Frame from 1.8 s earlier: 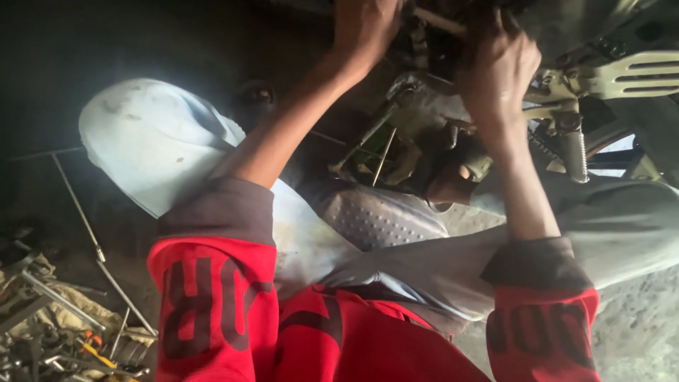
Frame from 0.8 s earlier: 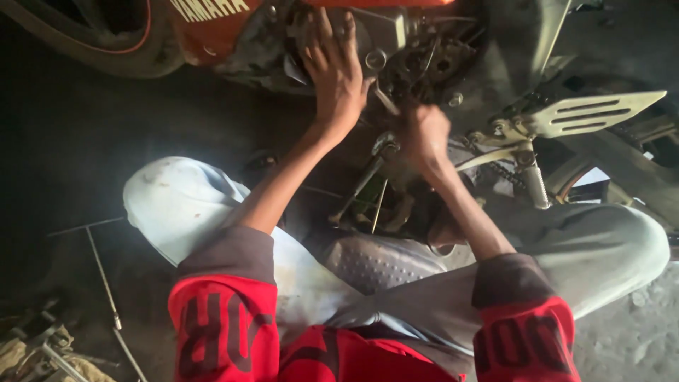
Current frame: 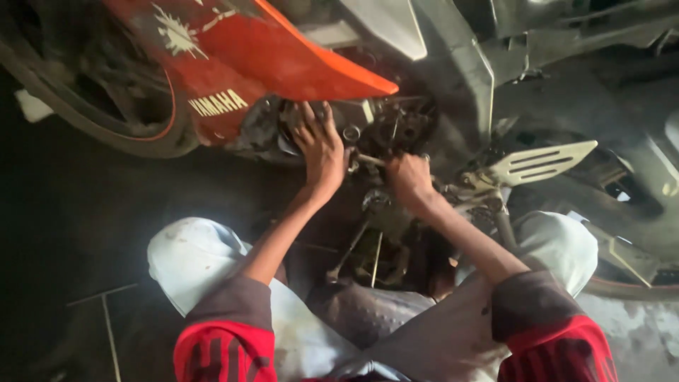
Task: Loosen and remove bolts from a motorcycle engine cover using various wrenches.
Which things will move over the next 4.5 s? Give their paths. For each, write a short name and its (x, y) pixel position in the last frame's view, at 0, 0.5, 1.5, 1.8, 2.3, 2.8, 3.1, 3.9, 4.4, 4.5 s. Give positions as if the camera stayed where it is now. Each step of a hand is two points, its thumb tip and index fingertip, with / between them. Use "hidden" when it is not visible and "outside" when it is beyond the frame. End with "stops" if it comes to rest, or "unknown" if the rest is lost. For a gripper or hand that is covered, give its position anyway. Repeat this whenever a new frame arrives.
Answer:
steel offset ring spanner: (388, 164) (370, 170) (369, 174) (386, 152) (394, 151) (396, 146) (378, 168) (406, 147) (406, 141) (419, 117)
left hand: (353, 143)/(323, 99) (354, 139)/(324, 94) (353, 140)/(318, 94) (353, 138)/(319, 97) (352, 141)/(315, 94) (351, 135)/(314, 95) (350, 137)/(312, 94) (377, 117)/(323, 74) (373, 114)/(332, 75) (373, 113)/(333, 75)
right hand: (397, 170)/(396, 170) (363, 172)/(365, 158) (373, 179)/(373, 162) (378, 164)/(378, 141) (377, 167)/(378, 145) (380, 157)/(376, 136) (382, 172)/(386, 166) (396, 145)/(397, 141) (401, 138)/(405, 130) (417, 127)/(419, 110)

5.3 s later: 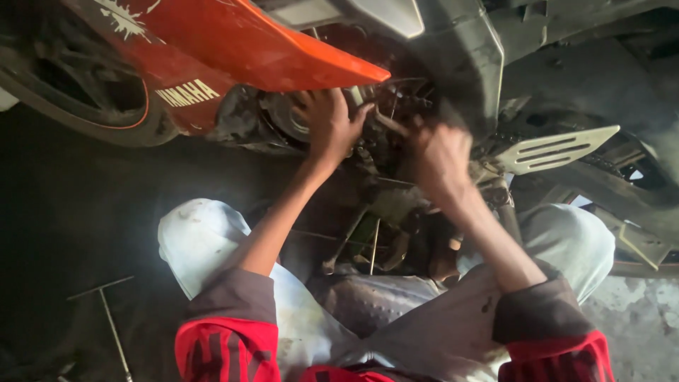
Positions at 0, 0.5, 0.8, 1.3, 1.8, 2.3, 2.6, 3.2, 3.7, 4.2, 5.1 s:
steel offset ring spanner: (419, 138) (440, 103) (410, 153) (400, 151) (398, 148) (406, 132) (404, 134) (390, 104) (372, 108) (393, 99) (370, 115)
left hand: (374, 108)/(328, 67) (378, 111)/(336, 71) (375, 113)/(336, 73) (375, 114)/(335, 74) (378, 111)/(336, 69) (375, 109)/(340, 74) (372, 111)/(337, 71) (351, 81)/(334, 68) (342, 62)/(336, 46) (337, 62)/(333, 48) (346, 69)/(344, 65)
right hand: (428, 138)/(424, 130) (438, 116)/(440, 103) (418, 157)/(419, 141) (411, 163)/(408, 137) (398, 150)/(396, 124) (403, 139)/(404, 111) (396, 136)/(398, 127) (373, 110)/(374, 85) (371, 108)/(369, 85) (403, 109)/(400, 82) (369, 120)/(375, 115)

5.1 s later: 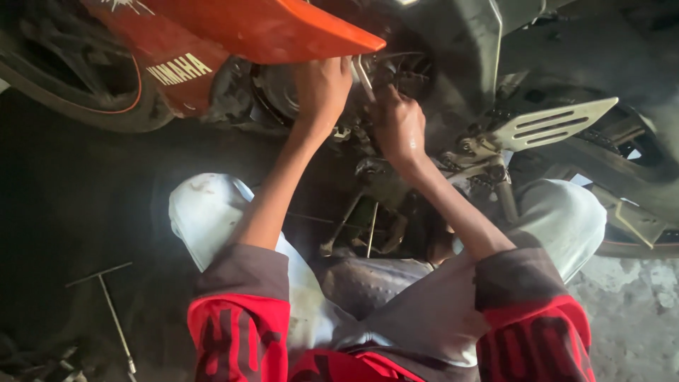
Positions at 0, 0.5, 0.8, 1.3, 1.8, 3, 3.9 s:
steel offset ring spanner: (373, 99) (392, 96) (435, 47) (387, 101) (367, 108) (395, 98) (346, 77)
left hand: (346, 50)/(344, 45) (343, 49)/(338, 43) (346, 56)/(347, 47) (346, 54)/(344, 42) (345, 49)/(343, 45) (339, 54)/(329, 40) (290, 52)/(280, 45)
right hand: (373, 104)/(379, 98) (391, 97)/(397, 86) (440, 61)/(447, 30) (387, 105)/(395, 97) (364, 115)/(372, 112) (393, 102)/(399, 92) (351, 82)/(354, 77)

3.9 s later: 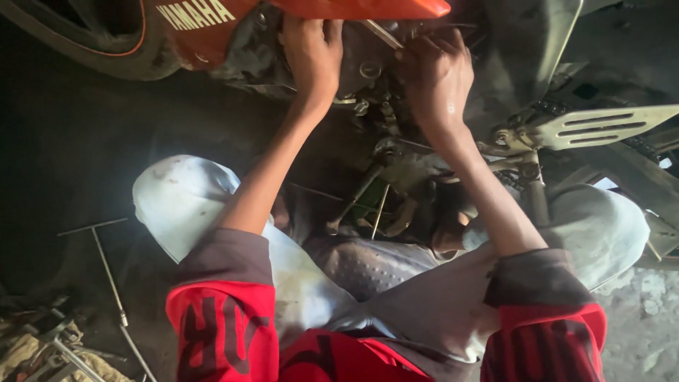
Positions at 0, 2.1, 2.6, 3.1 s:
left hand: (340, 12)/(331, 2) (371, 20)/(360, 4) (368, 39)/(362, 28) (348, 33)/(334, 19)

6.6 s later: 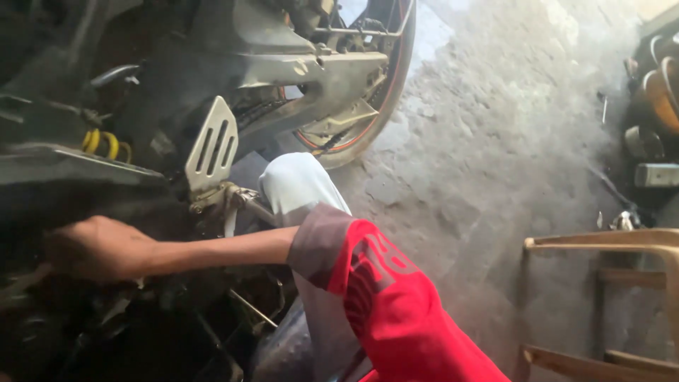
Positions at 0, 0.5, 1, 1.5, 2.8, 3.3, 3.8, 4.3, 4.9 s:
steel offset ring spanner: (36, 276) (23, 268) (15, 273) (15, 271) outside outside outside outside outside
right hand: (55, 266)/(45, 256) (61, 245)/(47, 235) (39, 252)/(45, 244) (60, 248)/(58, 243) (4, 251)/(18, 258) (20, 276)/outside outside outside outside

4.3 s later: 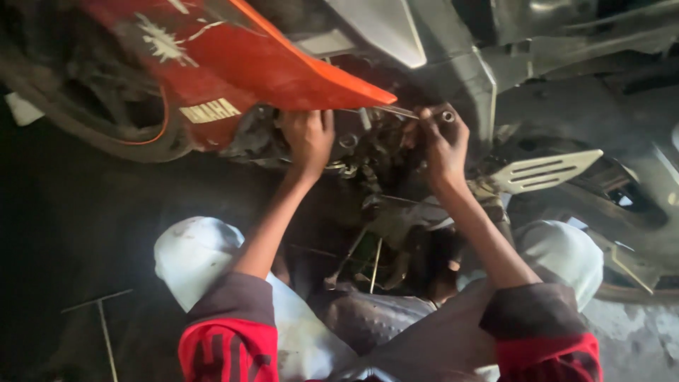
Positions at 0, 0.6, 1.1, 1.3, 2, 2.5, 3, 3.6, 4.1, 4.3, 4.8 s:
steel offset ring spanner: (399, 110) (387, 108) (385, 102) (379, 102) (389, 99) (383, 101) (386, 98) (386, 99) (354, 123) (366, 120) (372, 109)
left hand: (328, 106)/(323, 93) (316, 97)/(308, 82) (329, 98)/(309, 78) (328, 99)/(310, 79) (317, 97)/(308, 83) (315, 94)/(306, 83) (316, 93)/(309, 82) (318, 95)/(310, 85) (316, 97)/(310, 86) (318, 101)/(311, 85) (319, 109)/(315, 86)
right hand: (424, 112)/(420, 117) (413, 119)/(413, 119) (410, 106)/(402, 102) (406, 104)/(397, 101) (415, 97)/(406, 95) (408, 105)/(401, 102) (408, 98)/(405, 97) (409, 107)/(408, 104) (375, 140)/(375, 134) (391, 136)/(389, 128) (394, 122)/(398, 122)

